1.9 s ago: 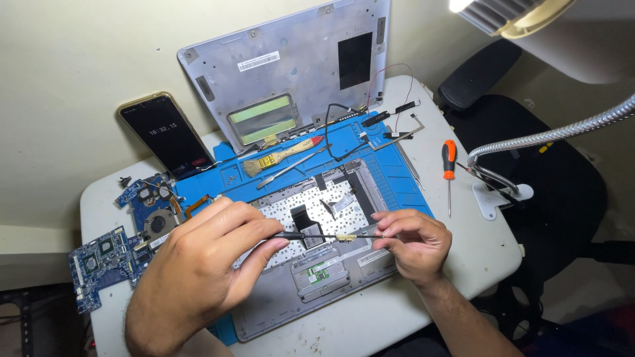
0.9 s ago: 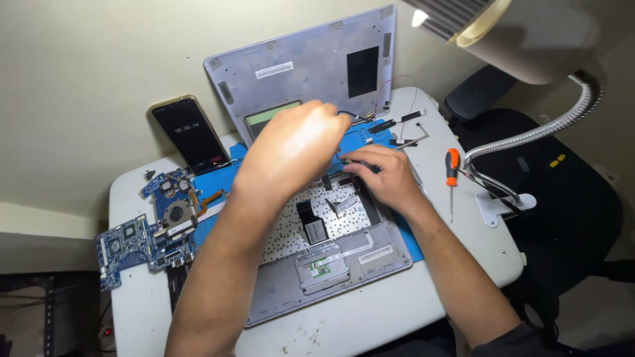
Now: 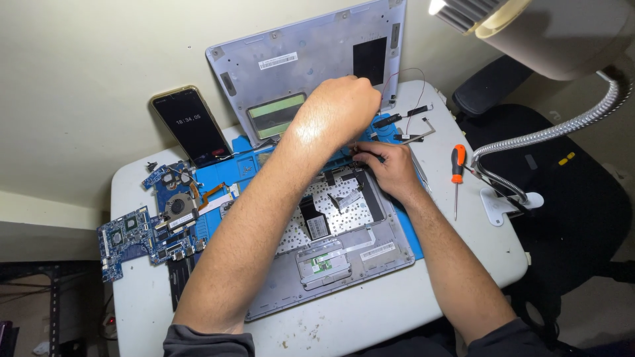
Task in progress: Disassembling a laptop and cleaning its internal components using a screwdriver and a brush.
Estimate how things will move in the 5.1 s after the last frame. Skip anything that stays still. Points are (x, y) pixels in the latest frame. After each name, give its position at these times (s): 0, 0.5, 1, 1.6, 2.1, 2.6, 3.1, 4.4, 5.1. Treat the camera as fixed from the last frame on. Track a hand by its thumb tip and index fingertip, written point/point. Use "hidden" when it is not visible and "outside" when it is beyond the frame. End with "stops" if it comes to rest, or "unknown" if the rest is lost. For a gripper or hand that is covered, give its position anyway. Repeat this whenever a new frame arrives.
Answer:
left hand: (356, 109)/(357, 114) (355, 114)/(356, 117) (361, 116)/(363, 118) (375, 124)/(369, 128) (377, 126)/(372, 126) (371, 129)/(367, 133) (376, 128)/(368, 129) (382, 131)/(388, 119) (377, 126)/(377, 127)
right hand: (355, 152)/(353, 145) (355, 152)/(352, 146) (355, 154)/(353, 142) (367, 147)/(368, 134) (370, 139)/(379, 131) (371, 138)/(386, 113) (368, 144)/(376, 120) (367, 143)/(378, 117) (364, 139)/(366, 134)

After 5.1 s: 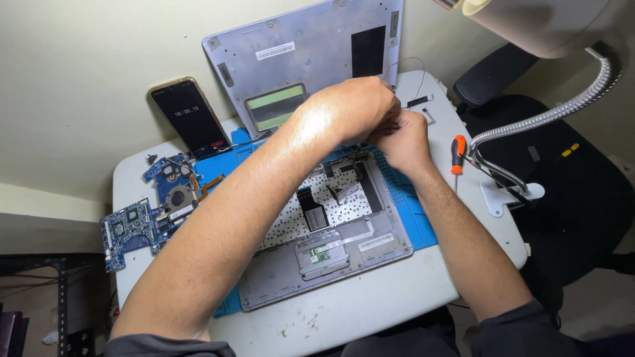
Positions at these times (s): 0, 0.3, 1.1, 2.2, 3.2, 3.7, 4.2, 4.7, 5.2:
black-handled precision screwdriver: hidden hidden hidden (252, 156) (415, 195) stops
wooden brush with red tip: (274, 146) (274, 146) (274, 146) (274, 146) (274, 146) (274, 146) (280, 141) (292, 124) (153, 228)
left hand: (374, 116)/(375, 117) (364, 113)/(362, 112) (360, 121)/(355, 117) (239, 156)/(246, 176) (332, 272)/(332, 274) (317, 266)/(315, 268) (278, 164)/(278, 147) (291, 138)/(289, 130) (198, 219)/(193, 223)
right hand: (363, 130)/(364, 124) (368, 128)/(358, 129) (369, 128)/(357, 129) (389, 169)/(378, 166) (413, 199)/(413, 185) (411, 200)/(416, 186) (364, 217)/(366, 203) (370, 217)/(373, 209) (325, 272)/(333, 206)

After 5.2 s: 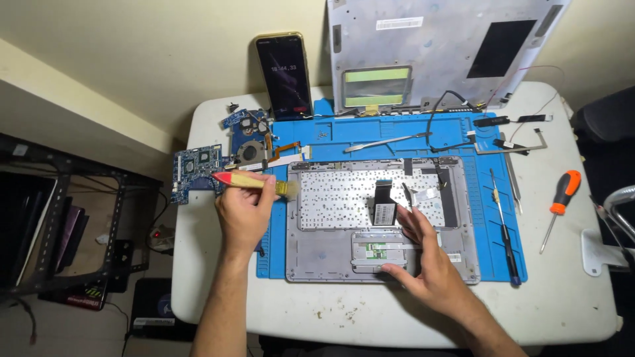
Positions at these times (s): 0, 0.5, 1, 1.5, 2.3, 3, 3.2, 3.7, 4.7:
wooden brush with red tip: (254, 181) (317, 197) (339, 181) (358, 171) (375, 169) (417, 159) (428, 163) (442, 171) (458, 140)
wide black keyboard ribbon cable: (384, 204) (383, 255) (385, 255) (388, 255) stops
left hand: (273, 180)/(267, 182) (330, 199)/(326, 199) (352, 183)/(348, 182) (370, 174)/(363, 171) (386, 171)/(379, 169) (431, 161)/(421, 158) (439, 165)/(431, 165) (454, 173)/(443, 171) (464, 151)/(451, 147)
right hand: (383, 271)/(412, 207) (390, 269)/(379, 242) (390, 269)/(383, 251) (393, 267)/(384, 251) stops

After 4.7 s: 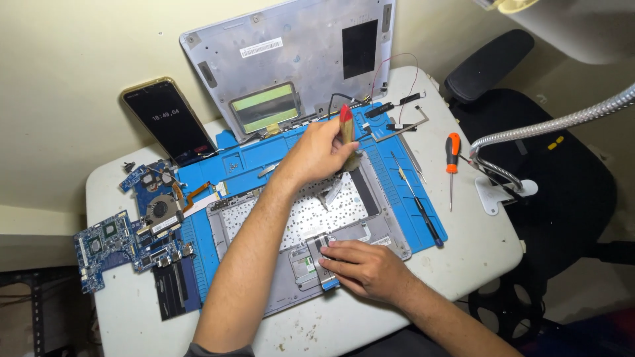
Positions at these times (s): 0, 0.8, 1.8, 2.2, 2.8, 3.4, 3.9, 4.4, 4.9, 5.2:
wooden brush with red tip: (347, 138) (377, 173) (394, 238) (342, 224) (342, 270) (362, 264) (280, 313) (250, 303) (276, 325) (299, 339)
wide black keyboard ribbon cable: (323, 263) (325, 267) hidden hidden (312, 234) stops
left hand: (357, 146)/(345, 146) (383, 188)/(378, 180) (381, 238)/(388, 234) (360, 236)/(357, 239) (352, 275)/(354, 262) (370, 274)/(369, 269) (294, 315)/(284, 324) (260, 297)/(255, 292) (292, 330)/(289, 335) (313, 347)/(305, 353)
right hand: (332, 271)/(320, 262) (331, 273)/(320, 262) (329, 323)/(323, 285) (331, 331)/(318, 288) (363, 209)/(360, 185) (383, 198)/(376, 186) (374, 207)/(369, 189) (370, 211)/(366, 192) stops

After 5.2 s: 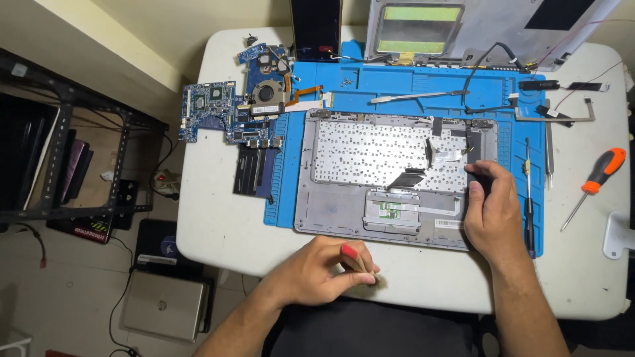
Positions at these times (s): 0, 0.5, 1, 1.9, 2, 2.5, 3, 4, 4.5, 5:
wooden brush with red tip: (362, 267) (274, 209) (296, 138) (296, 148) (295, 142) (305, 142) (292, 149) (324, 88) (393, 103) (362, 89)
left hand: (374, 280)/(363, 281) (291, 212)/(293, 207) (303, 141)/(303, 135) (304, 152)/(294, 155) (300, 149)/(294, 156) (312, 145)/(302, 157) (300, 152)/(282, 168) (336, 85)/(332, 96) (404, 108)/(400, 108) (368, 92)/(357, 97)

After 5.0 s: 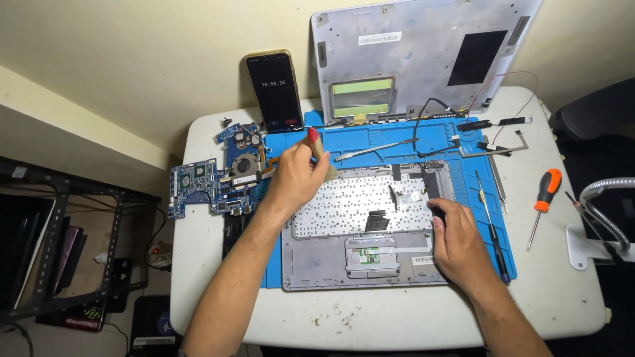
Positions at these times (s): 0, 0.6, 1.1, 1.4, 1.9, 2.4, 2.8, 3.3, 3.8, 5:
wooden brush with red tip: (320, 153) (306, 155) (344, 156) (354, 146) (364, 140) (325, 148) (301, 149) (311, 152) (366, 148) (404, 137)
left hand: (325, 155)/(318, 159) (312, 163)/(307, 163) (347, 166)/(348, 160) (359, 157)/(358, 141) (369, 150)/(365, 144) (331, 157)/(326, 156) (307, 157)/(305, 152) (317, 159)/(311, 159) (371, 154)/(367, 150) (411, 146)/(407, 142)

